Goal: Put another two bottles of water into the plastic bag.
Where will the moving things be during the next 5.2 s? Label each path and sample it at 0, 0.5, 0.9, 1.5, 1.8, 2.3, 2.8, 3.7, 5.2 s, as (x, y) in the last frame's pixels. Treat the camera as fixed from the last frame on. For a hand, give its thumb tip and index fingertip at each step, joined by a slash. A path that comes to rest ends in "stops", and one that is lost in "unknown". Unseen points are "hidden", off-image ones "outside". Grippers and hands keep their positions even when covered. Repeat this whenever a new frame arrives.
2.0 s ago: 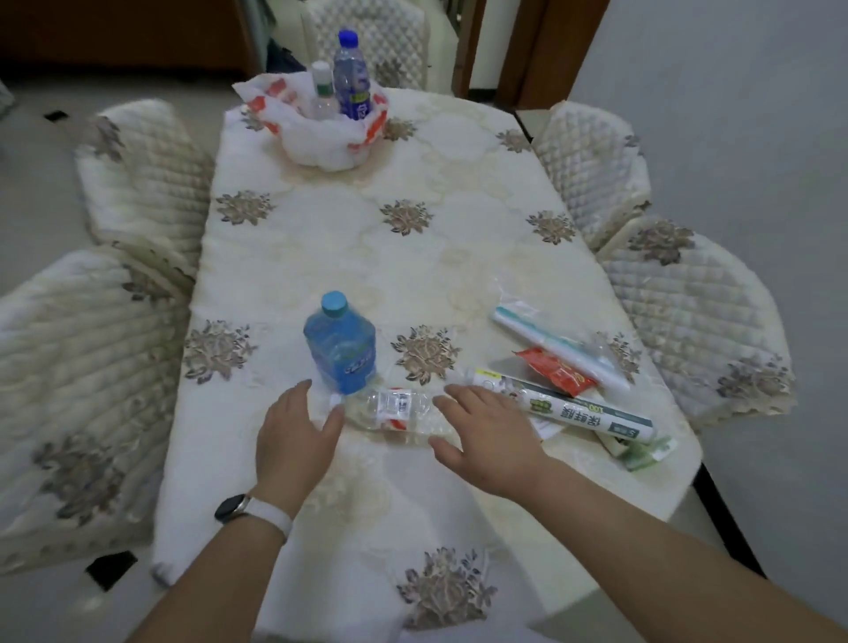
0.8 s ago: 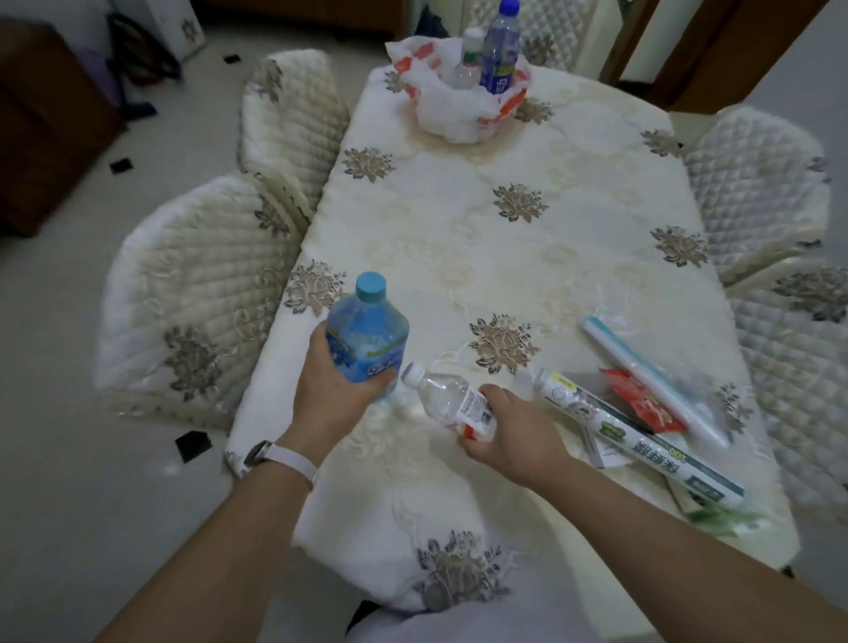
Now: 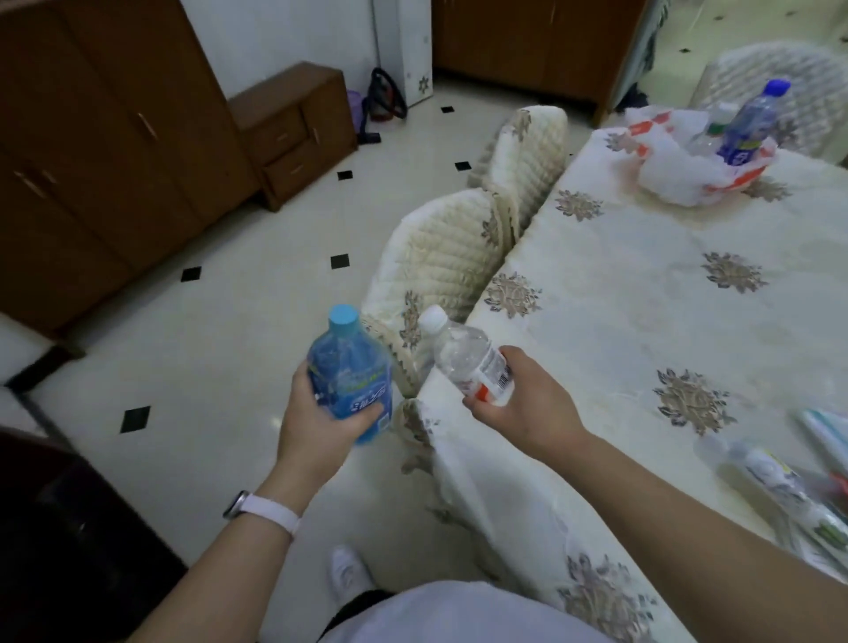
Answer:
light blue bottle with teal cap: (351, 375) (144, 321) (130, 272) (214, 130) (258, 114) (300, 74) (366, 80) (503, 40) (725, 105)
clear water bottle with red and white label: (474, 363) (225, 284) (209, 235) (277, 114) (310, 106) (326, 60) (394, 75) (526, 33) (691, 73)
left hand: (380, 407)/(329, 352) (166, 344)/(111, 304) (148, 285)/(101, 253) (224, 142)/(197, 109) (261, 125)/(245, 94) (293, 78)/(289, 53) (357, 77)/(362, 58) (490, 33)/(501, 15) (697, 60)/(738, 55)
right hand: (468, 395)/(489, 366) (218, 314)/(240, 283) (200, 255)/(221, 234) (267, 130)/(285, 119) (302, 118)/(318, 113) (318, 74)/(335, 65) (384, 81)/(399, 80) (514, 38)/(531, 38) (688, 66)/(693, 71)

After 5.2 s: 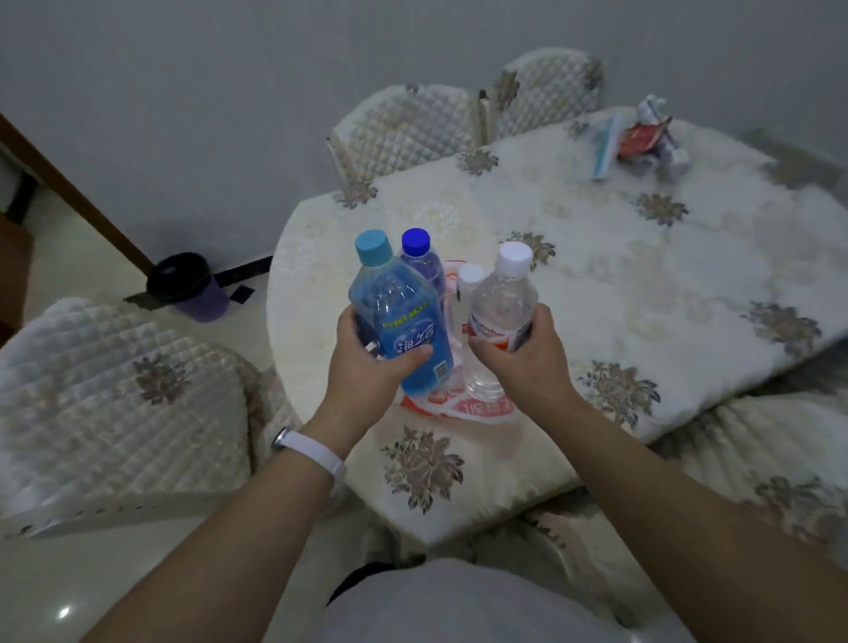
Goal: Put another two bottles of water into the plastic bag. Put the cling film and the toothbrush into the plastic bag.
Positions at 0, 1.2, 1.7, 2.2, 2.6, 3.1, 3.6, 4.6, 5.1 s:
light blue bottle with teal cap: (401, 318) (416, 347) (406, 339) (402, 348) stops
clear water bottle with red and white label: (500, 318) (460, 344) (459, 356) stops
left hand: (426, 350)/(381, 305) (409, 367)/(402, 316) (386, 364)/(380, 329) (550, 541)/(559, 491) outside outside outside outside outside
right hand: (473, 340)/(507, 311) (420, 349)/(467, 337) (450, 370)/(493, 351) (631, 599)/(657, 552) outside outside outside outside outside

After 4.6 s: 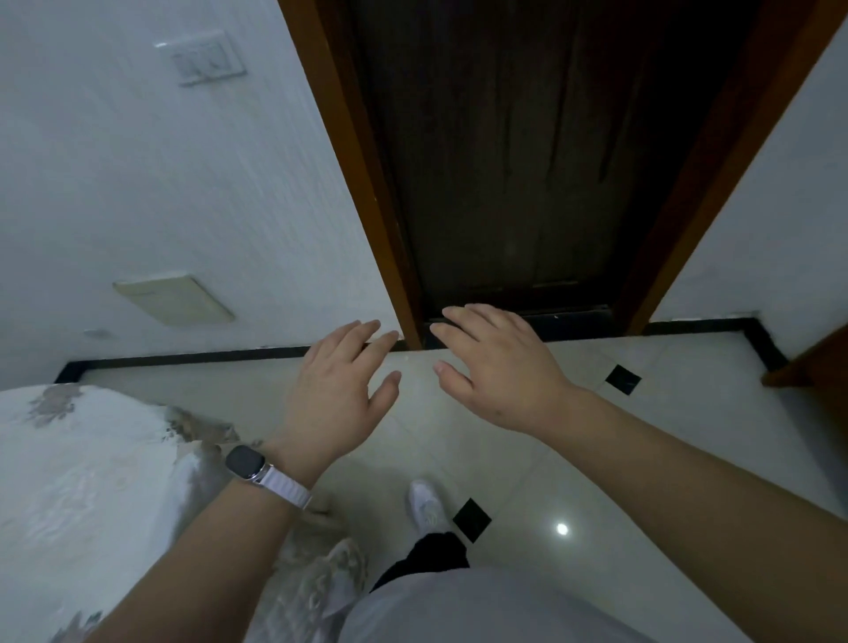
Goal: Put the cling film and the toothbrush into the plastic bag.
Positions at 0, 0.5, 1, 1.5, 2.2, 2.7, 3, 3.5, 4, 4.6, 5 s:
left hand: (395, 373)/(389, 335) (315, 268)/(306, 245) (246, 245)/(237, 229) (161, 216)/(141, 205) outside outside outside outside outside outside outside
right hand: (439, 361)/(436, 325) (336, 245)/(335, 224) (268, 218)/(268, 210) (179, 181)/(175, 184) (9, 230)/(8, 234) outside outside outside outside outside outside

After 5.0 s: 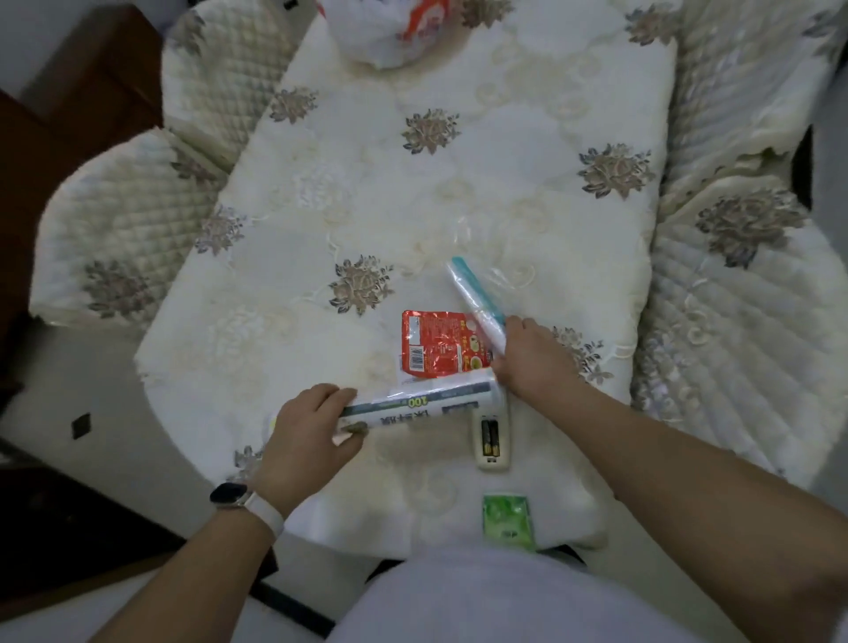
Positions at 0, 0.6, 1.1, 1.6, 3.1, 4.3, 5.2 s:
roll of cling film: (398, 404) (280, 374) (43, 417) outside outside outside outside
teal and white toothbrush in clear wrapper: (481, 306) (409, 284) (141, 320) (11, 335) outside outside outside
left hand: (362, 431)/(352, 398) (258, 422)/(244, 399) (31, 474)/(14, 462) outside outside outside outside
right hand: (494, 358)/(505, 327) (406, 356)/(421, 327) (137, 398)/(140, 352) (16, 384)/(23, 357) outside outside outside

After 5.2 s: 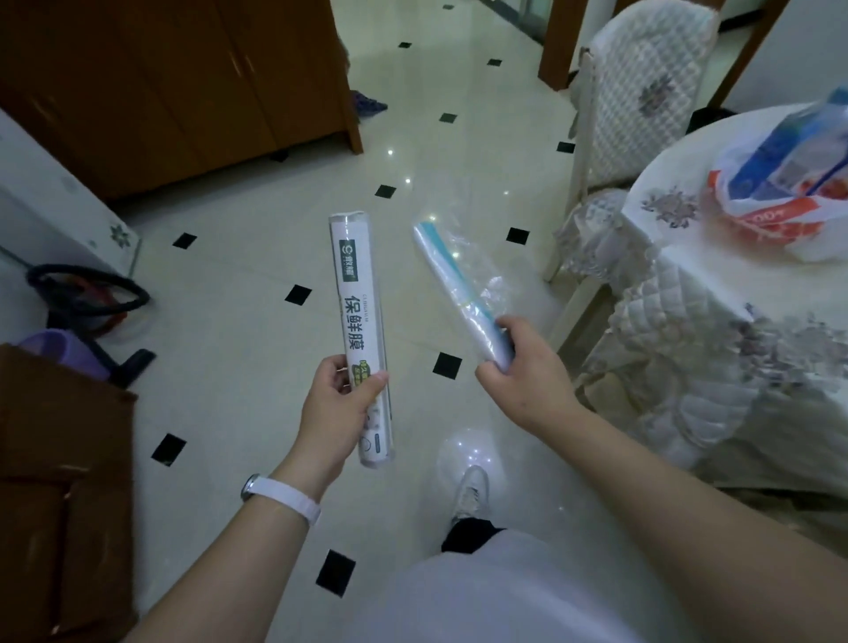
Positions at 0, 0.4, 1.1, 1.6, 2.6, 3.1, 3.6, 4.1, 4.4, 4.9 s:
roll of cling film: (362, 338) (450, 184) (509, 72) (630, 69) outside outside outside outside stops
teal and white toothbrush in clear wrapper: (462, 294) (535, 170) (602, 76) (727, 91) outside outside outside (847, 137) outside outside
left hand: (382, 371)/(364, 360) (454, 232)/(442, 223) (508, 116)/(506, 111) (611, 113)/(611, 110) (834, 83)/outside (837, 107)/outside (800, 134)/(829, 132) (793, 122)/(824, 119) (785, 121)/(834, 115) (773, 102)/(798, 107)
right hand: (485, 362)/(492, 323) (544, 225)/(556, 197) (573, 118)/(601, 98) (681, 132)/(717, 122) outside outside (807, 193)/(820, 186) (786, 194)/(809, 195) (785, 202)/(815, 207) (792, 175)/(810, 188)

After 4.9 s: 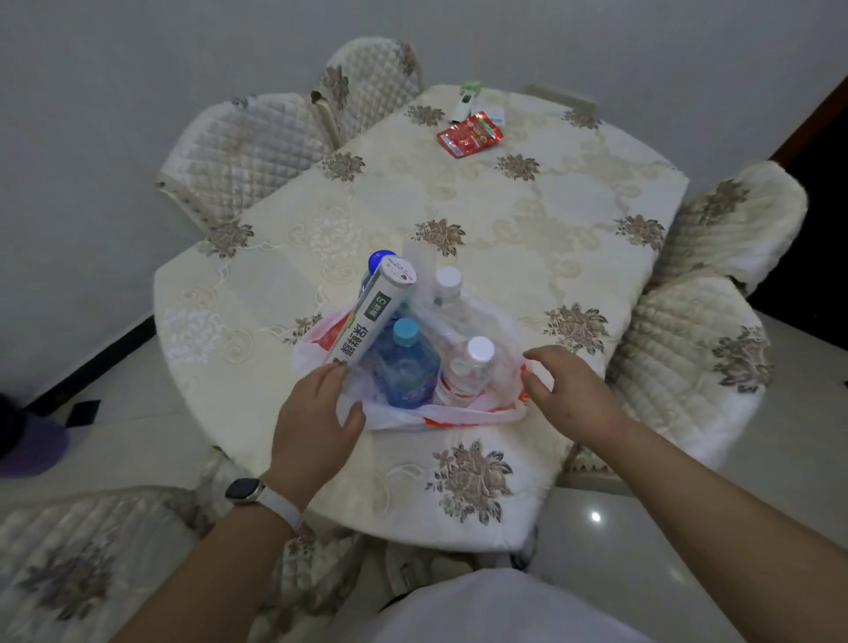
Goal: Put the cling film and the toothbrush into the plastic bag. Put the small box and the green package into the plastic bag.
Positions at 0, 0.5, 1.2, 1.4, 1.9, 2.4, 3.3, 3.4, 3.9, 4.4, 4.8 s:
left hand: (357, 405)/(346, 374) (565, 511)/(540, 460) outside outside outside outside outside outside (800, 60)/(791, 52) (736, 22)/(717, 19) (652, 23)/(634, 22)
right hand: (526, 373)/(526, 354) (674, 473)/(656, 437) outside outside outside outside outside outside (835, 50)/(821, 54) (757, 11)/(737, 15) (670, 11)/(655, 12)

